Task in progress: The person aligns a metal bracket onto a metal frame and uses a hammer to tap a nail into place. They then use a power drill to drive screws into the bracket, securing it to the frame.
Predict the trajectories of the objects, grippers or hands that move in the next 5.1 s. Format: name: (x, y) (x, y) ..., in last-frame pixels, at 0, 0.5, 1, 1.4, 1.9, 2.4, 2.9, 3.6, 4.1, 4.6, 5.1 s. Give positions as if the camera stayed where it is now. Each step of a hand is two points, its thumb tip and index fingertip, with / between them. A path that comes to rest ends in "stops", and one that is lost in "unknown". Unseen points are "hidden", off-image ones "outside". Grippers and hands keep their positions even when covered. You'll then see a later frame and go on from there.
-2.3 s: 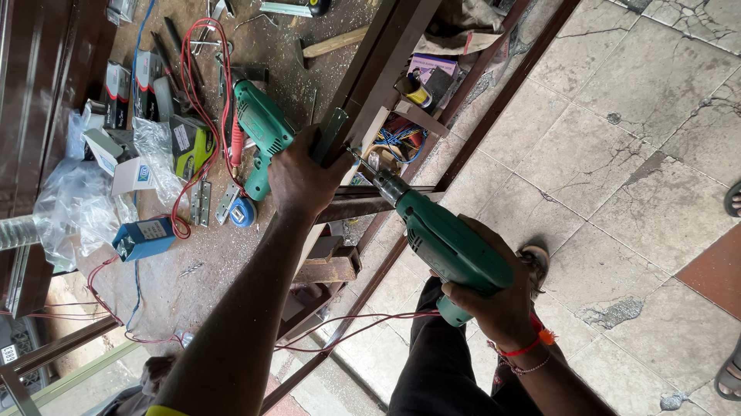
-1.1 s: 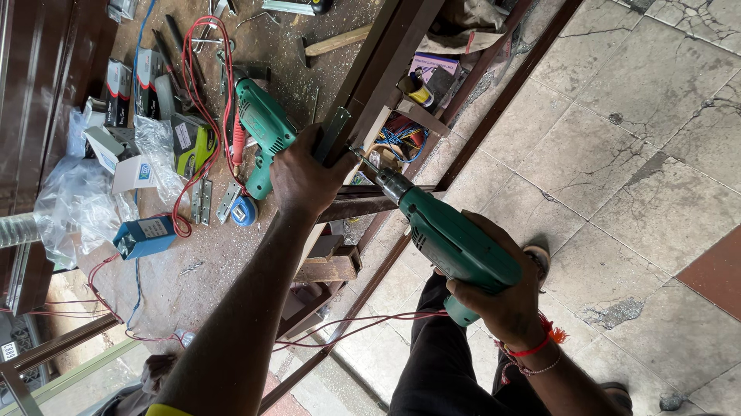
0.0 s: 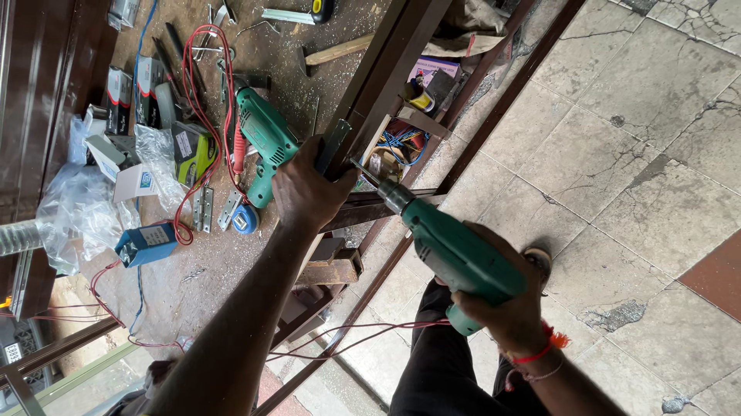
green power drill: (460, 254) (466, 249) (453, 261) (447, 262) (428, 242) (446, 228) (442, 231) (492, 251) outside (68, 267) (132, 275)
left hand: (350, 166)/(332, 150) (352, 168)/(333, 153) (350, 169)/(334, 151) (351, 170)/(331, 150) (346, 164)/(330, 147) (352, 169)/(331, 156) (350, 167)/(332, 151) (379, 202)/(304, 123) (74, 287)/outside (113, 257)/(72, 240) (160, 260)/(123, 257)
right hand: (461, 293)/(467, 222) (470, 285)/(472, 220) (455, 302)/(469, 235) (449, 302)/(460, 234) (440, 286)/(444, 220) (449, 259)/(453, 201) (441, 262)/(452, 205) (495, 307)/(532, 207) (235, 275)/(183, 215) (393, 236)/(385, 198) (403, 233)/(396, 196)

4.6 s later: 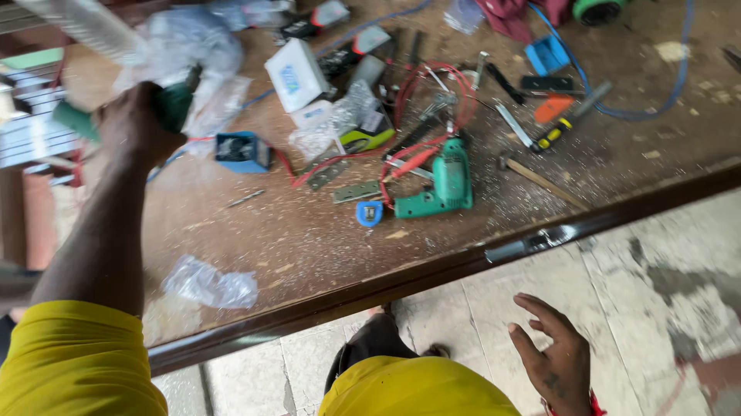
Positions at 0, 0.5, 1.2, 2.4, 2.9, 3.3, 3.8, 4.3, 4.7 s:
green power drill: (145, 112) (164, 156) (155, 164) stops
green power drill: (448, 180) (448, 180) (451, 175) (518, 181) (453, 222) (432, 221) (433, 218) (450, 195) (454, 198)
short black screwdriver bit: (449, 114) (449, 114) (453, 117) (452, 91) (382, 149) (357, 151) (362, 139) (315, 191) (292, 216)
left hand: (188, 137)/(167, 90) (200, 163)/(165, 131) (325, 247)/(315, 221) (490, 116)/(491, 112) (428, 156)/(425, 178) (416, 165)/(404, 172) (423, 160)/(411, 165) (275, 173)/(270, 174) (248, 194)/(243, 189)
right hand: (515, 326)/(520, 298) (522, 328)/(526, 302) (437, 181)/(469, 155) (534, 205)/(535, 148) (478, 224)/(474, 200) (451, 233)/(445, 190) (440, 246)/(451, 190) (468, 211)/(475, 179) (470, 211)/(477, 180)

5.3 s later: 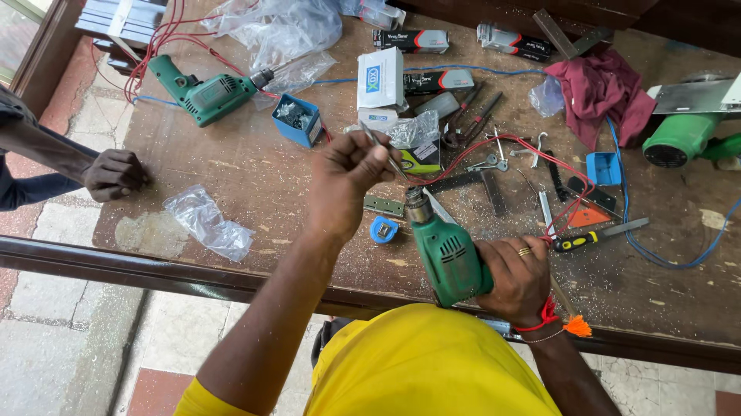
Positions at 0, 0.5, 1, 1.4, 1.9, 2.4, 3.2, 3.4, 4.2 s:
green power drill: (447, 257) (448, 256) (460, 245) (457, 244) (452, 236) (451, 237) (442, 251) (462, 263) outside
silver twist drill bit: (383, 153) (401, 167) (432, 138) (426, 125) (431, 116) (421, 118) (383, 134) (457, 191) (713, 389)
left hand: (380, 152)/(382, 147) (408, 172)/(414, 178) (492, 219)/(486, 203) (494, 176)/(479, 192) (491, 180)/(471, 193) (482, 176)/(463, 191) (451, 168)/(439, 183) (458, 174)/(465, 169) (387, 333)/(383, 310)
right hand: (464, 277)/(478, 244) (474, 270)/(479, 233) (468, 247)/(499, 222) (471, 249)/(490, 218) (463, 242)/(486, 216) (465, 251)/(486, 230) (451, 256)/(477, 202) (441, 293)/(491, 247) outside

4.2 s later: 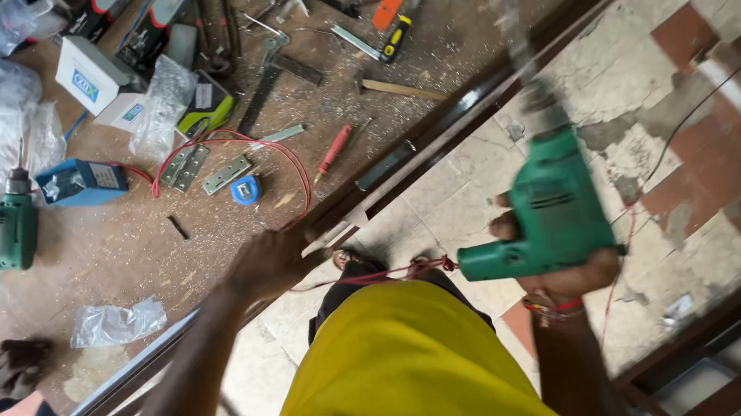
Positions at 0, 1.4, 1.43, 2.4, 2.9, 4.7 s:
green power drill: (557, 208) (443, 254) (443, 254) (431, 231) (428, 236) (443, 229)
silver twist drill bit: (516, 40) (394, 185) (394, 184) (385, 176) (392, 176) hidden
left hand: (319, 252)/(309, 240) (353, 198)/(335, 173) (353, 198)/(335, 174) (357, 198)/(335, 175) (355, 196)/(337, 173) (381, 186)/(372, 147)
right hand: (611, 257)/(549, 181) (452, 286)/(450, 238) (451, 285)/(450, 238) (438, 261)/(443, 218) (432, 269)/(439, 223) (449, 257)/(455, 220)

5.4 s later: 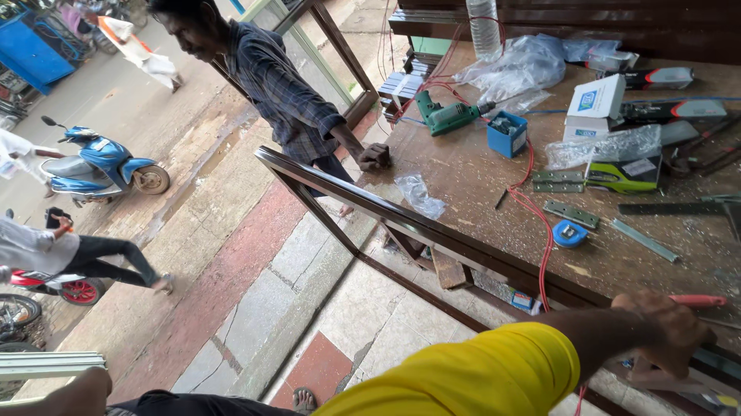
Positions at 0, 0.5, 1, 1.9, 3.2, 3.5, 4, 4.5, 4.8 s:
left hand: (685, 383)/(713, 357) (685, 391)/(726, 368) (677, 374)/(687, 347) (676, 380)/(685, 338) (671, 374)/(677, 345) (670, 371)/(678, 340) (669, 373)/(673, 342) (693, 384)/(732, 349) (724, 409)/outside

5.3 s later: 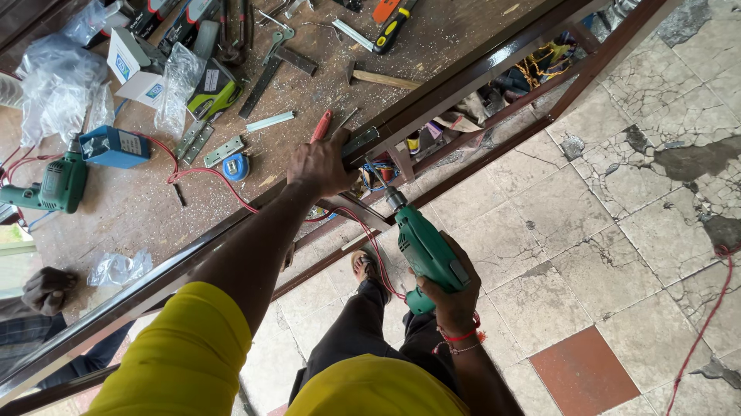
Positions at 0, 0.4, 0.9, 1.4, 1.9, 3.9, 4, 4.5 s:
green power drill: (428, 248) (422, 243) (409, 232) (406, 225) (411, 234) hidden hidden (228, 43)
right hand: (420, 280)/(440, 235) (416, 274)/(439, 231) (402, 261)/(423, 222) (401, 254)/(423, 214) (405, 264)/(428, 222) (320, 177)/(325, 139) (353, 176)/(359, 141) (454, 72)/(450, 49)

